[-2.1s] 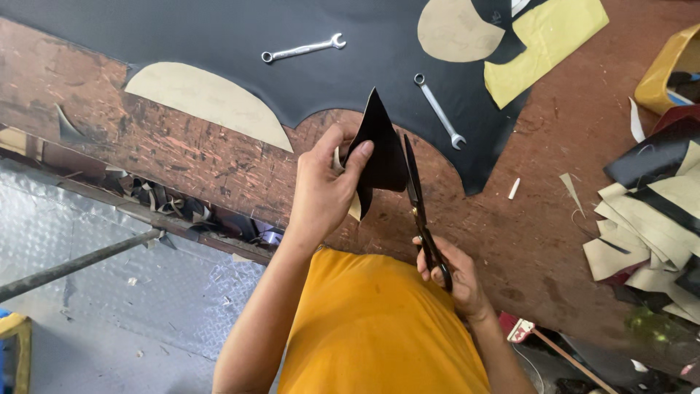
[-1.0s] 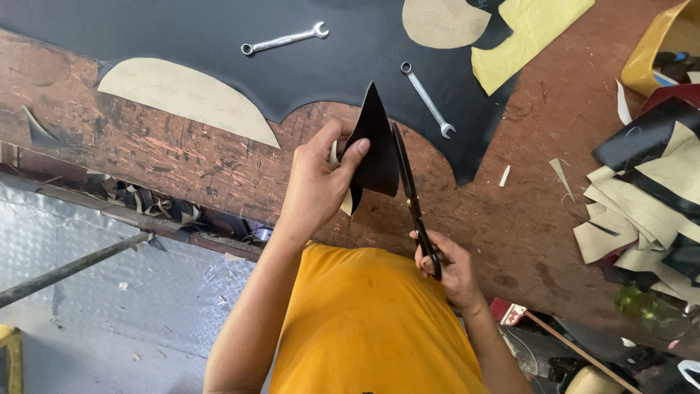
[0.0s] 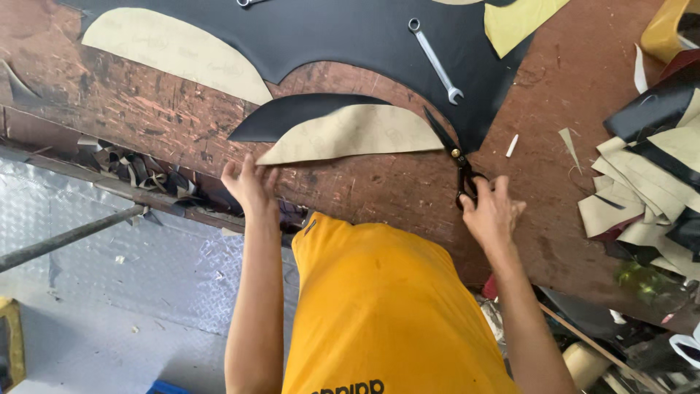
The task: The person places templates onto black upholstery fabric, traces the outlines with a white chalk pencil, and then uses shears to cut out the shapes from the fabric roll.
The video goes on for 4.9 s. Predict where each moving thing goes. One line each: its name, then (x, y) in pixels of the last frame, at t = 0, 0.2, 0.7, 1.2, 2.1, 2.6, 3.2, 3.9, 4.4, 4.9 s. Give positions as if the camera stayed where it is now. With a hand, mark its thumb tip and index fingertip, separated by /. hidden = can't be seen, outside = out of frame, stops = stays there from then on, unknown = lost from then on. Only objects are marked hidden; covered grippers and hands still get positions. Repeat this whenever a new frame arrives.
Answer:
white chalk stick: (512, 144) (512, 144) (527, 140) (483, 164) (399, 206) (399, 200) (399, 194) (329, 205) (300, 212) (312, 201)
curved black fabric piece with beige backing: (352, 132) (352, 132) (366, 125) (374, 120) (307, 97) (280, 111) stops
curved black fabric piece with beige backing: (290, 113) (290, 113) (290, 113) (290, 113) (290, 113) (362, 137) (340, 118) (338, 129) stops
left hand: (249, 160)/(237, 162) (267, 144)/(254, 129) (336, 127)/(334, 110) (347, 144)/(339, 125) (273, 141)/(273, 136) (320, 183)/(341, 161) (358, 132)/(352, 96) (365, 210)/(345, 152) stops
right hand: (466, 196)/(478, 178) (498, 157)/(508, 145) (522, 141)/(539, 133) (496, 159)/(491, 160) (413, 176)/(403, 181) (409, 154)/(401, 159) (420, 196)/(414, 180) (368, 197)/(368, 188) (351, 185)/(354, 179) (354, 177)/(358, 177)

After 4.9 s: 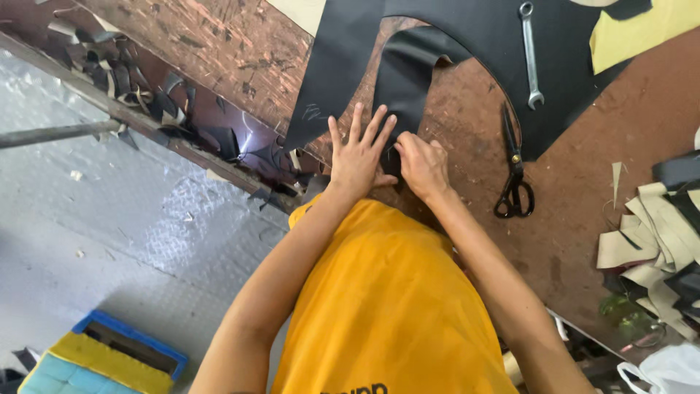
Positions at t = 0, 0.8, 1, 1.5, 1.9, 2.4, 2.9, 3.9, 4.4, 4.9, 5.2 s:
white chalk stick: (409, 139) (442, 125) (445, 126) (453, 127) (457, 130) (456, 130) (402, 101) (269, 30) (261, 29) (267, 31) (268, 8)
curved black fabric piece with beige backing: (300, 11) (300, 11) (300, 11) (300, 11) (300, 11) outside outside outside stops
curved black fabric piece with beige backing: hidden hidden hidden hidden hidden (282, 17) outside stops
left hand: (392, 176)/(395, 110) (392, 175)/(393, 106) (395, 172)/(395, 107) (308, 34)/outside outside outside outside (286, 56)/(247, 3) (282, 61)/outside (284, 55)/outside (283, 55)/outside
right hand: (395, 142)/(400, 143) (439, 124)/(440, 123) (452, 131)/(443, 125) (442, 117)/(442, 110) (444, 123)/(448, 114) (444, 124)/(448, 115) (455, 124)/(452, 117) (272, 30)/(271, 21) (266, 26)/(266, 24) (271, 30)/(274, 29) (270, 9)/(270, 5)

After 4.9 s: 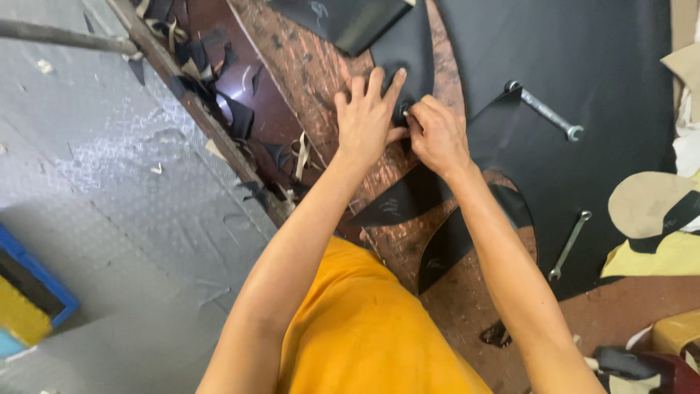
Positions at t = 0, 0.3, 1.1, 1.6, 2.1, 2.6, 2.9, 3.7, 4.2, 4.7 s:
white chalk stick: (406, 113) (418, 95) (456, 238) (445, 225) hidden hidden hidden hidden hidden hidden
curved black fabric piece with beige backing: (451, 243) (451, 243) (451, 243) (451, 243) (451, 243) (461, 187) (484, 211) (487, 122) (398, 114) (359, 151)
curved black fabric piece with beige backing: (355, 16) (355, 16) outside outside outside outside (384, 8) (400, 71) (331, 55) (276, 56)
curved black fabric piece with beige backing: (407, 53) (407, 53) (407, 53) (407, 53) (407, 53) outside outside (362, 43) (328, 45) (281, 55)
left hand: (400, 131)/(401, 69) (401, 131)/(398, 63) outside outside outside outside outside (371, 76)/(391, 2) (309, 53)/(311, 21) (259, 64)/(249, 27)
right hand: (410, 114)/(414, 115) (420, 97)/(423, 94) (456, 211)/(441, 217) (443, 224)/(428, 218) (473, 196)/(490, 194) (463, 188)/(460, 184) (496, 199)/(506, 192) (453, 115)/(461, 108) (453, 92)/(450, 81) (370, 172)/(376, 157)

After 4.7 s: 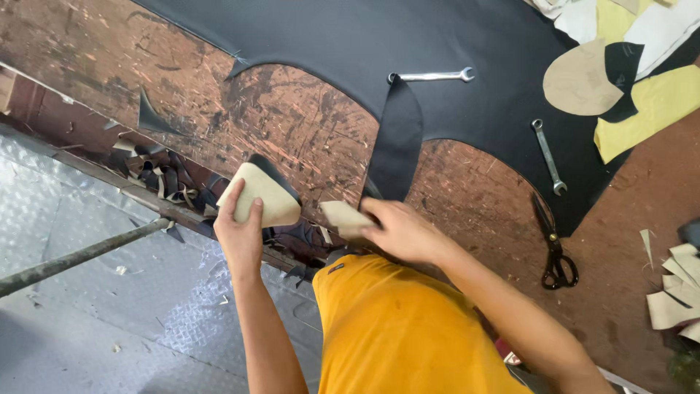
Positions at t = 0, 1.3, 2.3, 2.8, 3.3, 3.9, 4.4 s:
black tailor's shears: (552, 240) (552, 240) (552, 240) (552, 240) (552, 240) (552, 240) (571, 223)
curved black fabric piece with beige backing: (260, 195) (394, 151) (573, 226) outside outside outside (663, 249)
curved black fabric piece with beige backing: (273, 172) (407, 166) hidden hidden hidden hidden hidden
left hand: (256, 198)/(241, 178) (380, 179)/(354, 137) (509, 227)/(555, 175) (621, 255)/(635, 225) (581, 234)/(587, 217) (650, 275)/(635, 249) (553, 225)/(555, 202)
right hand: (365, 230)/(365, 216) (409, 162)/(426, 142) (480, 231)/(494, 192) outside outside outside (584, 264)/(578, 254)

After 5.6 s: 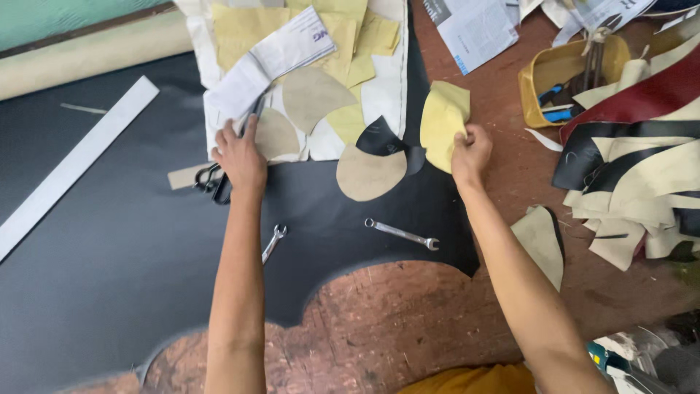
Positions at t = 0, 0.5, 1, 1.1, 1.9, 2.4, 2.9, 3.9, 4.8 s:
black tailor's shears: (232, 162) (230, 153) (203, 149) (193, 152) (195, 184) stops
curved black fabric piece with beige backing: (539, 243) (539, 243) (539, 243) (539, 243) (539, 243) (539, 243) (539, 243) (539, 243) (523, 219)
silver combination wrench: (271, 245) (271, 245) (271, 245) (271, 245) (270, 209) (239, 187) (233, 218) stops
silver combination wrench: (401, 234) (401, 234) (402, 225) (407, 217) (422, 191) (369, 97) (365, 104) (358, 118) (358, 118)
yellow paper template: (443, 124) (311, 72) (272, 62) (260, 56) (327, 105) stops
pile of paper patterns on white sheet: (301, 77) (282, 66) (225, 66) (213, 58) (230, 107) stops
rounded tan cardboard template: (369, 174) (342, 162) (301, 153) (290, 150) (292, 161) stops
small black notched fabric piece: (385, 142) (346, 133) (329, 123) (323, 118) (374, 147) stops
small round tape roll: hidden hidden (371, 140) (371, 140) (371, 140) (368, 83) (365, 89) (360, 103) (360, 103)
large black upholstery fabric sheet: (197, 235) (197, 235) (197, 235) (197, 235) (197, 235) (197, 235) (261, 232) (257, 237) (235, 250)
left hand: (251, 147)/(258, 114) (326, 151)/(324, 129) (273, 140)/(271, 121) (261, 136)/(259, 118) (279, 202)/(278, 193) (242, 181)/(246, 172) (179, 334)/(151, 338) (123, 363)/(96, 361) (285, 281)/(272, 269)
right hand: (455, 136)/(457, 133) (346, 120)/(350, 109) (404, 236)/(411, 227) (407, 226)/(413, 221) (419, 197)/(421, 191) (368, 107)/(363, 104) (458, 221)/(478, 205) (480, 254)/(487, 262) (523, 285)/(533, 281)

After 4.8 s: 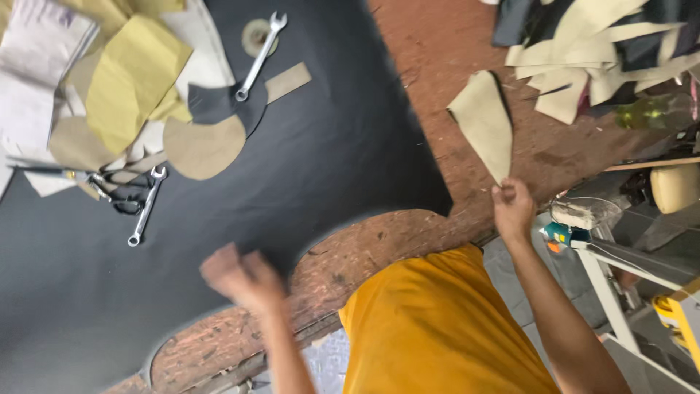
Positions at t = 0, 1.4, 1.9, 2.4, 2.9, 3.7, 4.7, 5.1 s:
white chalk stick: hidden (560, 146) (625, 180) hidden hidden (337, 124) (211, 176) (211, 176)
curved black fabric piece with beige backing: (485, 120) (554, 108) stops
left hand: (251, 253)/(232, 246) (622, 154)/(620, 129) outside outside outside (377, 124)/(383, 124) (275, 251)/(250, 252) (287, 250)/(262, 251)
right hand: (495, 188)/(505, 181) (596, 148)/(588, 133) outside/(679, 159) outside outside (515, 185)/(502, 167) (493, 166)/(497, 146) (499, 142)/(507, 125)

